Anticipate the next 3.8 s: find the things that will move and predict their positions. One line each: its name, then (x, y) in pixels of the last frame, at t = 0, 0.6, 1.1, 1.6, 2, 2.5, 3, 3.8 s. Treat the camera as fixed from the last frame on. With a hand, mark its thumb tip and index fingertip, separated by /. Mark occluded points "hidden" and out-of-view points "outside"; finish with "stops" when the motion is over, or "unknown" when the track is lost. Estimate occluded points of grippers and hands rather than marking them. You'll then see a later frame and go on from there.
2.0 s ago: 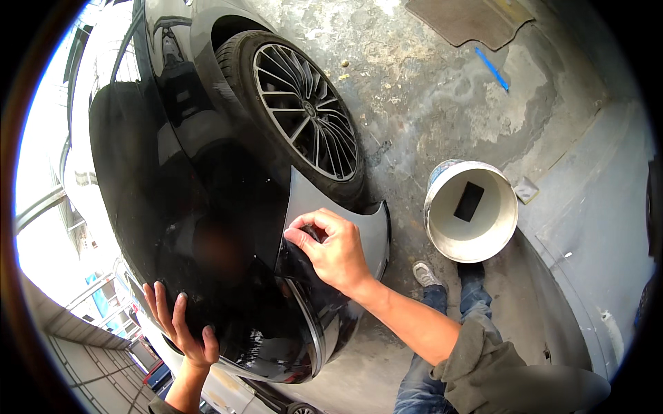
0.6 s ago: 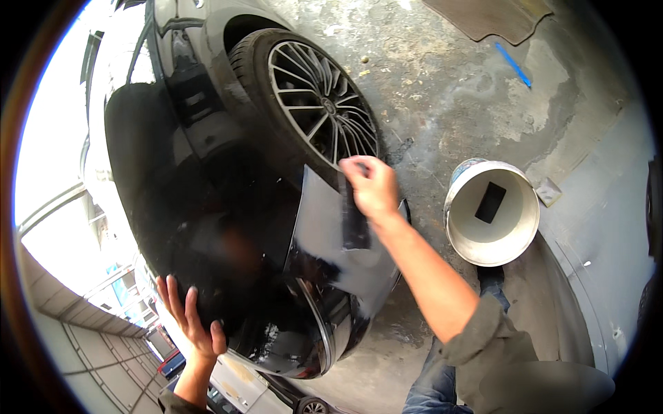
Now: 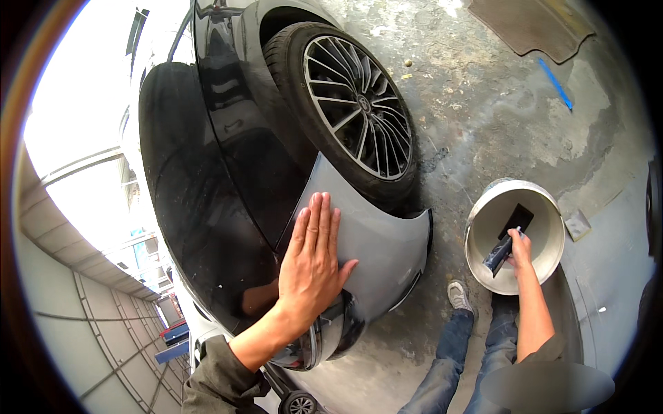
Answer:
black sandpaper sheet: (499, 254) (513, 244) (451, 260) (414, 246) (318, 263) (312, 261) (313, 258) (321, 240)
left hand: (355, 261)/(334, 209) (359, 306)/(353, 269) (354, 305)/(358, 266) (345, 286)/(335, 234) (231, 290)/(229, 256) (231, 295)/(229, 260) (230, 296)/(225, 258) (229, 298)/(224, 263)
right hand: (507, 230)/(507, 232) (519, 233)/(521, 229) (466, 248)/(453, 238) (404, 253)/(407, 241) (334, 266)/(318, 224) (322, 266)/(302, 220) (322, 267)/(299, 223) (329, 242)/(313, 194)

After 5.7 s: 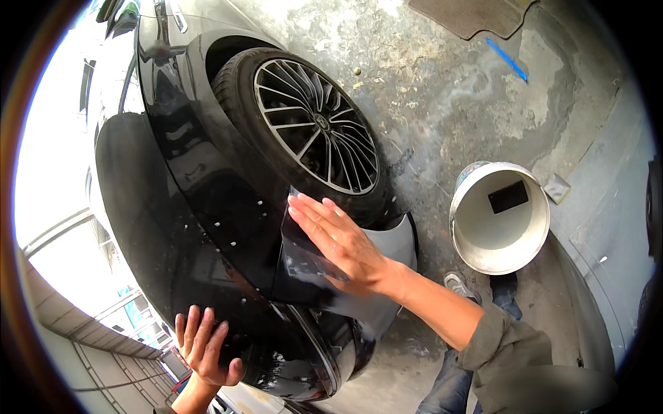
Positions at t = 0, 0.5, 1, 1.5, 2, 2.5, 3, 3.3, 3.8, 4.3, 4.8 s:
black sandpaper sheet: (309, 248) (310, 251) (308, 238) (313, 237) (318, 266) (302, 285) (305, 282) (303, 268) (301, 299) (361, 322) (353, 316)
right hand: (318, 271)/(297, 209) (322, 271)/(298, 214) (316, 256)/(298, 199) (322, 251)/(299, 196) (328, 269)/(298, 223) (319, 289)/(294, 243) (306, 300)/(290, 238) (302, 292)/(290, 227) (316, 300)/(291, 259) (353, 327)/(346, 292) (327, 332)/(341, 276)

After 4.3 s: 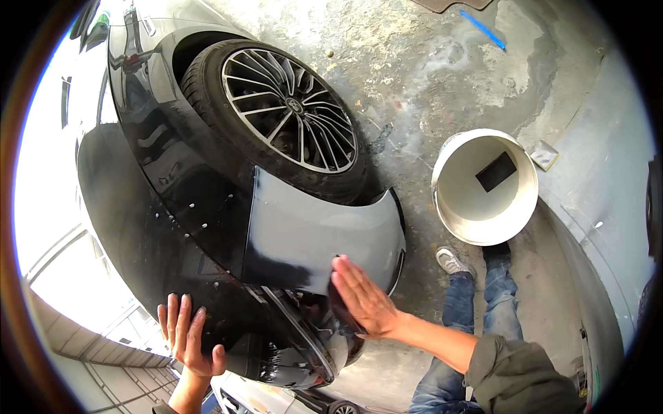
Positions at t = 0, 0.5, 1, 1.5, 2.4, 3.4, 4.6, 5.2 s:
black sandpaper sheet: (344, 302) (334, 296) (283, 233) (384, 204) (375, 220) (352, 301) (360, 259) (313, 257)
left hand: (217, 343)/(197, 308) (213, 341)/(193, 307) (210, 343)/(189, 308) (206, 355)/(181, 316) (212, 361)/(189, 328) (210, 332)/(193, 295) (211, 333)/(194, 296) (214, 331)/(198, 298)
right hand: (337, 308)/(325, 272) (311, 315)/(318, 256) (278, 257)/(295, 197) (374, 208)/(377, 196) (362, 223)/(371, 203) (332, 315)/(341, 272) (359, 265)/(365, 250) (295, 278)/(313, 251)

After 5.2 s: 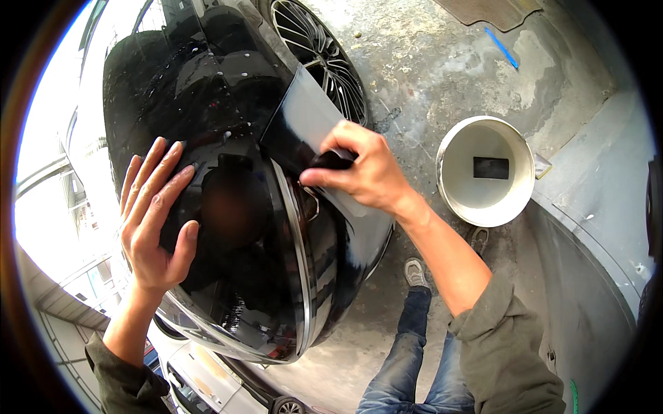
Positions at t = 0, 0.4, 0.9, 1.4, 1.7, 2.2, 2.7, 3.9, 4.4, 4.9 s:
black sandpaper sheet: (331, 161) (332, 160) (346, 177) (337, 165) (374, 209) (385, 235) (376, 233) (364, 226) (385, 215) (380, 232)
left hand: (190, 215)/(187, 167) (190, 213)/(190, 164) (184, 210)/(185, 164) (188, 206)/(190, 157) (182, 201)/(185, 155) (191, 210)/(185, 165) (213, 229)/(197, 180) (217, 222)/(197, 180) (217, 224)/(196, 178) (215, 229)/(198, 182)
right hand: (305, 181)/(330, 158) (308, 180)/(333, 157) (323, 191)/(345, 176) (308, 170)/(336, 160) (346, 208)/(368, 199) (364, 230)/(380, 229) (365, 224)/(374, 224) (365, 217)/(371, 223) (365, 213)/(381, 212) (363, 215)/(376, 223)

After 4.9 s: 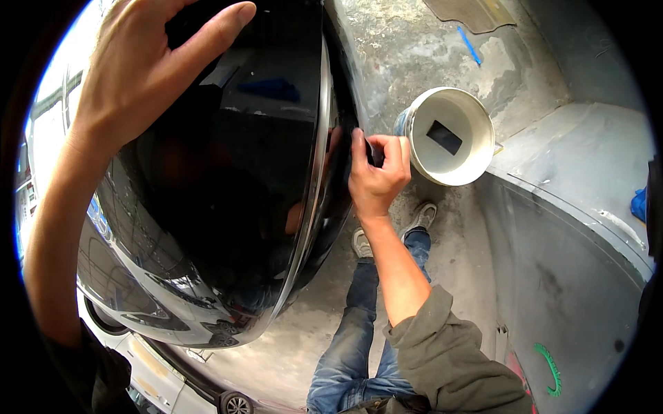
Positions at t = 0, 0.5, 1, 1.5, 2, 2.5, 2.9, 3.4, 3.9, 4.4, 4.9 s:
black sandpaper sheet: (373, 153) (377, 144) (365, 170) (361, 170) (355, 211) (360, 116) (361, 172) (342, 70) (389, 167) (388, 196) (326, 219)
left hand: (252, 38)/outside (249, 29)/outside (195, 27)/outside (179, 18)/outside (194, 16)/outside (199, 20)/outside (205, 22)/outside (207, 29)/outside (186, 32)/(196, 3) (186, 22)/outside (182, 19)/outside
right hand: (357, 133)/(369, 143) (353, 138)/(373, 149) (340, 163)/(362, 163) (336, 176)/(351, 176) (332, 209)/(343, 205) (336, 121)/(348, 118) (350, 177)/(359, 168) (320, 78)/(340, 77) (395, 159)/(389, 157) (383, 195)/(385, 185) (313, 235)/(344, 192)

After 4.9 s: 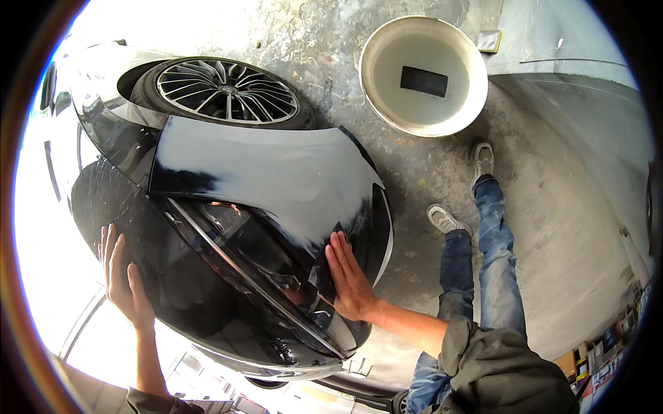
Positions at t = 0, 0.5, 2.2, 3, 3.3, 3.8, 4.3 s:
black sandpaper sheet: (329, 267) (315, 249) (219, 160) (319, 161) (322, 139) (346, 160) (309, 198)
left hand: (127, 261)/(119, 233) (129, 263)/(119, 234) (132, 271)/(114, 244) (187, 388)/(169, 377) (181, 381)/(163, 374) (179, 382)/(160, 371) (194, 377)/(173, 364)
right hand: (333, 281)/(326, 240) (305, 268)/(306, 222) (217, 186)/(206, 133) (315, 177)/(320, 142) (317, 151)/(321, 128) (337, 176)/(345, 151) (318, 219)/(307, 180)

